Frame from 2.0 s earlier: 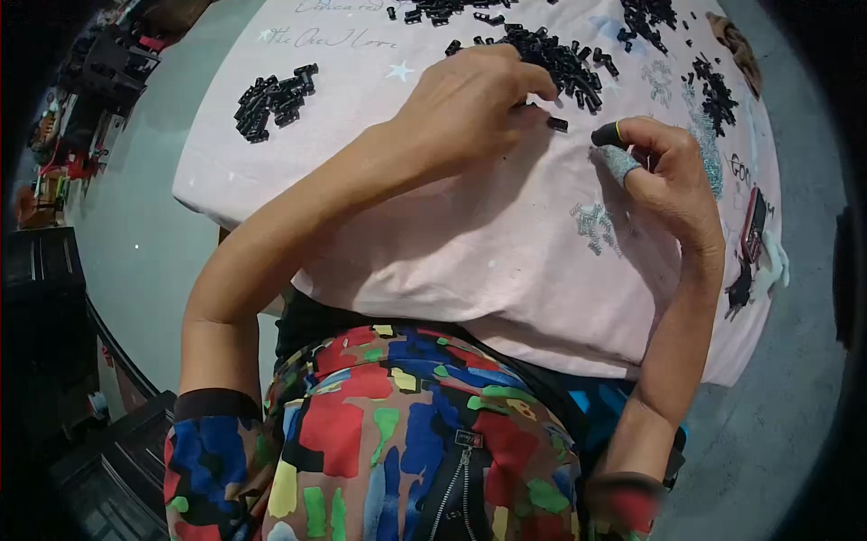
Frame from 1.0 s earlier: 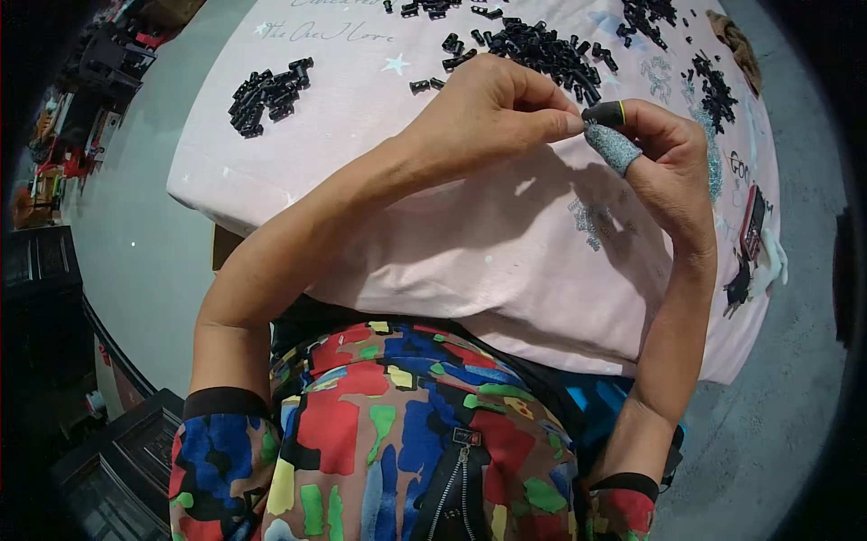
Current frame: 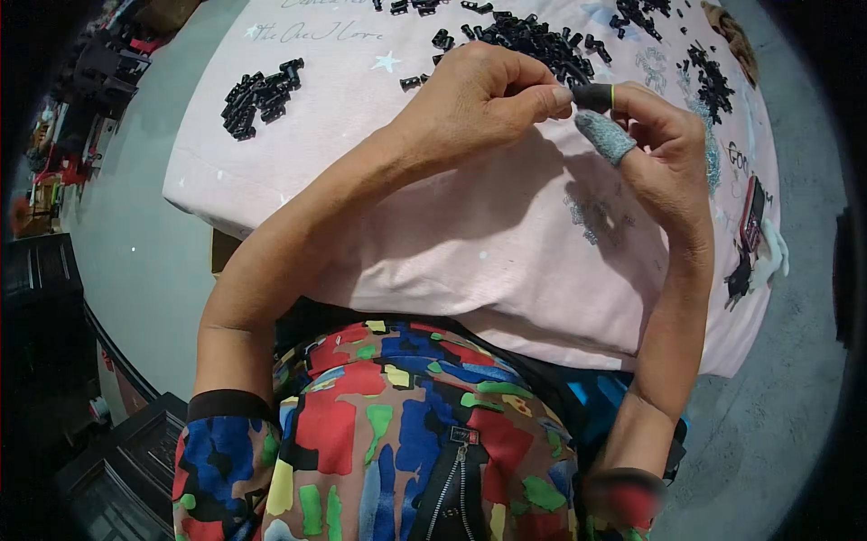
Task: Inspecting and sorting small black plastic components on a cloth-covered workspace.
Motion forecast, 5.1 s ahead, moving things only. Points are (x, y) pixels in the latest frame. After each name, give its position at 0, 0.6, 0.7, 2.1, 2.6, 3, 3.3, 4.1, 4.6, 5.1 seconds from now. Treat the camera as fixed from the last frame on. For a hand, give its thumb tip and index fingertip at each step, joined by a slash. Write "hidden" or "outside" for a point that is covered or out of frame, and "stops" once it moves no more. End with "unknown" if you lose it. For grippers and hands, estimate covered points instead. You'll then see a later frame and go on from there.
black plastic barrel housing: hidden (552, 108) (554, 101) (568, 95) (484, 70) (497, 87) (501, 92) (521, 103) (526, 109) (531, 109)
left hand: (562, 103)/(553, 113) (548, 110)/(546, 89) (543, 100)/(540, 80) (558, 111)/(561, 91) (476, 83)/(494, 60) (487, 95)/(501, 82) (497, 103)/(503, 94) (510, 111)/(524, 101) (512, 114)/(526, 104) (517, 113)/(530, 99)
right hand: (594, 127)/(583, 97) (602, 108)/(591, 88) (600, 107)/(590, 85) (606, 120)/(595, 81) (551, 117)/(537, 99) (554, 123)/(543, 102) (565, 125)/(551, 95) (555, 125)/(544, 93) (553, 123)/(546, 100) (565, 114)/(556, 85)

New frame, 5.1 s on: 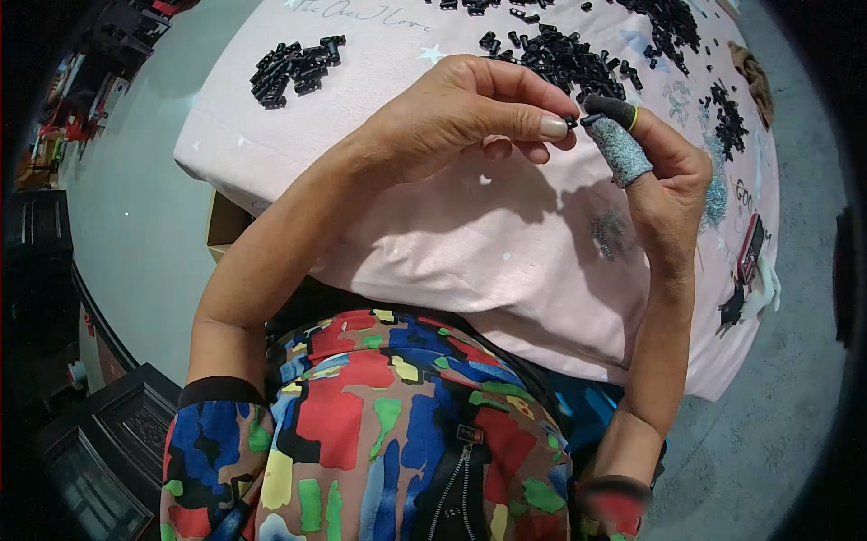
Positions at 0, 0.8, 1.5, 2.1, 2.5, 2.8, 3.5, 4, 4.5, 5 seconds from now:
small black plastic plunger: (589, 119) (585, 127) (579, 134) (581, 131) (582, 129) (579, 133) hidden hidden hidden hidden
right hand: (600, 133)/(595, 104) (595, 140)/(592, 118) (601, 150)/(591, 125) (592, 147)/(584, 125) (600, 148)/(592, 121) (595, 148)/(592, 127) (602, 140)/(595, 120) (601, 143)/(595, 122) (599, 144)/(586, 114) (596, 141)/(591, 115)

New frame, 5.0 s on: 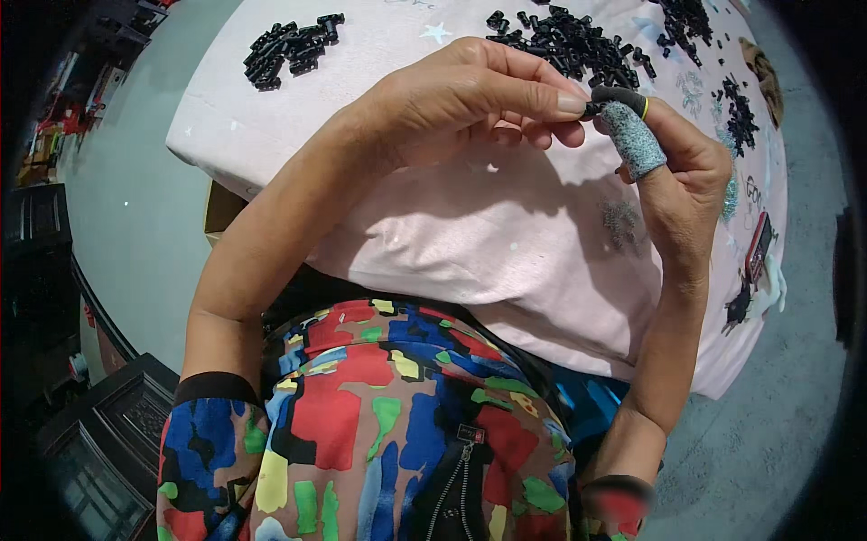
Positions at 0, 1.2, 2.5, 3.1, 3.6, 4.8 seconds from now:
black plastic barrel housing: (592, 108) (591, 109) (595, 110) (597, 113) (595, 122) (606, 137)
left hand: (577, 101)/(583, 109) (576, 93)/(587, 113) (573, 88)/(586, 109) (574, 95)/(584, 112) (575, 104)/(580, 124) (581, 111)/(583, 138)
right hand: (611, 127)/(606, 100) (621, 123)/(611, 87) (588, 131)/(605, 97) (581, 128)/(592, 76) (581, 139)/(595, 101) (587, 146)/(605, 117)

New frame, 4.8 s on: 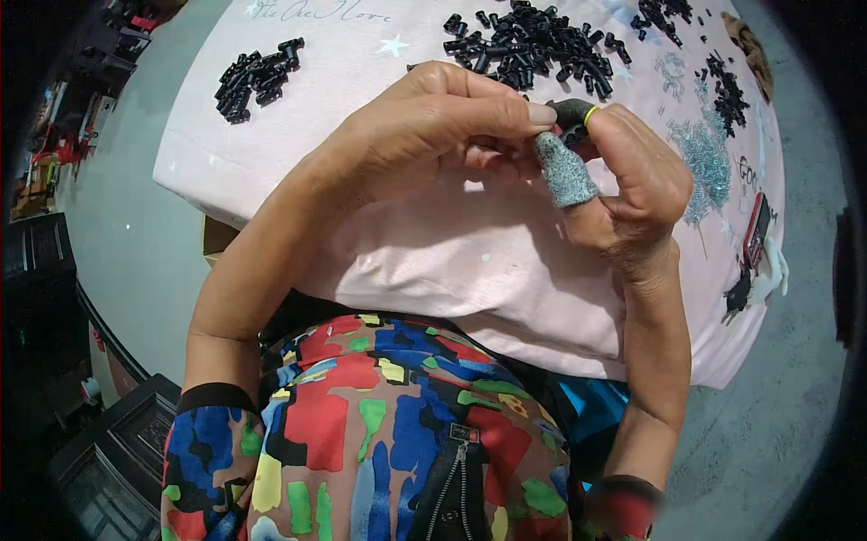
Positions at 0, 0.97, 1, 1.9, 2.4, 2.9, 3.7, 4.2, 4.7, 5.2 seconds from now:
black plastic barrel housing: (572, 135) (570, 115) (572, 117) (365, 49) hidden hidden hidden hidden hidden hidden
black plastic barrel housing: hidden hidden hidden hidden hidden hidden hidden hidden (540, 106) (554, 134)
left hand: (540, 112)/(549, 139) (509, 63)/(530, 103) (509, 63)/(530, 103) (364, 66)/(364, 55) (280, 65)/(285, 37) (479, 79)/(500, 62) (522, 82)/(530, 70) (559, 75)/(563, 63) (534, 119)/(555, 96) (541, 146)/(555, 127)
right hand: (554, 147)/(568, 115) (574, 140)/(580, 93) (577, 142)/(582, 95) (557, 138)/(562, 116) (572, 134)/(562, 115) (632, 136)/(627, 123) (623, 169)/(622, 154) (606, 161)/(600, 141) (593, 145)/(581, 116) (582, 151)/(570, 122)

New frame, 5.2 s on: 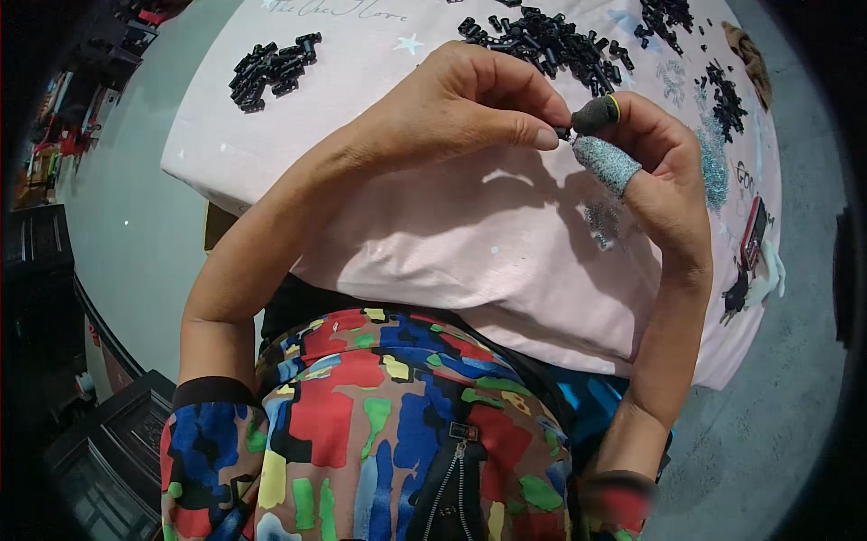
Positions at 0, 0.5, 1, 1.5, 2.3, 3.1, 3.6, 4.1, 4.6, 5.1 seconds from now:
black plastic barrel housing: (562, 133) (561, 139) (567, 119) (527, 43) (534, 68) (554, 91) (555, 95) (562, 107) (565, 107) (563, 96)
left hand: (551, 144)/(563, 126) (550, 145)/(563, 131) (562, 120)/(570, 119) (513, 48)/(539, 47) (524, 66)/(544, 66) (540, 89)/(554, 85) (544, 96)/(555, 91) (547, 105)/(562, 102) (547, 104)/(560, 101) (550, 91)/(553, 96)
right hand: (588, 150)/(578, 122) (590, 144)/(581, 114) (603, 118)/(592, 87) (581, 114)/(570, 86) (577, 127)/(563, 98) (588, 112)/(576, 90) (597, 110)/(588, 81) (598, 121)/(595, 82) (600, 125)/(589, 89) (593, 119)/(581, 78)

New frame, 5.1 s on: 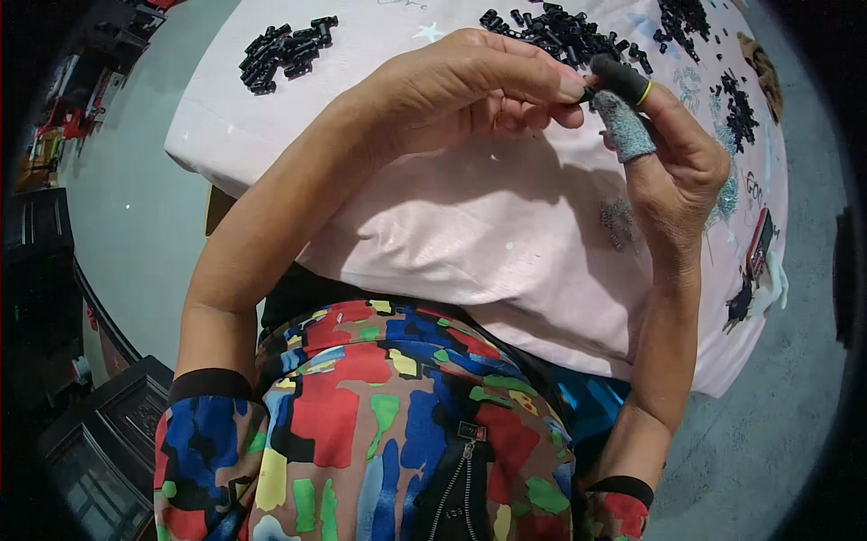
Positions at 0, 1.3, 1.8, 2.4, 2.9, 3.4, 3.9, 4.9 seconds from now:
black plastic barrel housing: (587, 95) (596, 106) (607, 112) (619, 115) (622, 102) (391, 26) hidden hidden
left hand: (575, 89)/(575, 95) (579, 87)/(591, 108) (584, 97)/(602, 115) (588, 98)/(608, 116) (574, 70)/(599, 92) (383, 39)/(388, 22) (384, 41)/(398, 18) (561, 124)/(576, 113)
right hand: (614, 120)/(606, 79) (586, 123)/(603, 87) (596, 125)/(612, 97) (603, 127)/(615, 95) (597, 113)/(625, 70) (623, 123)/(623, 104) (612, 129)/(595, 102) (657, 158)/(651, 138)

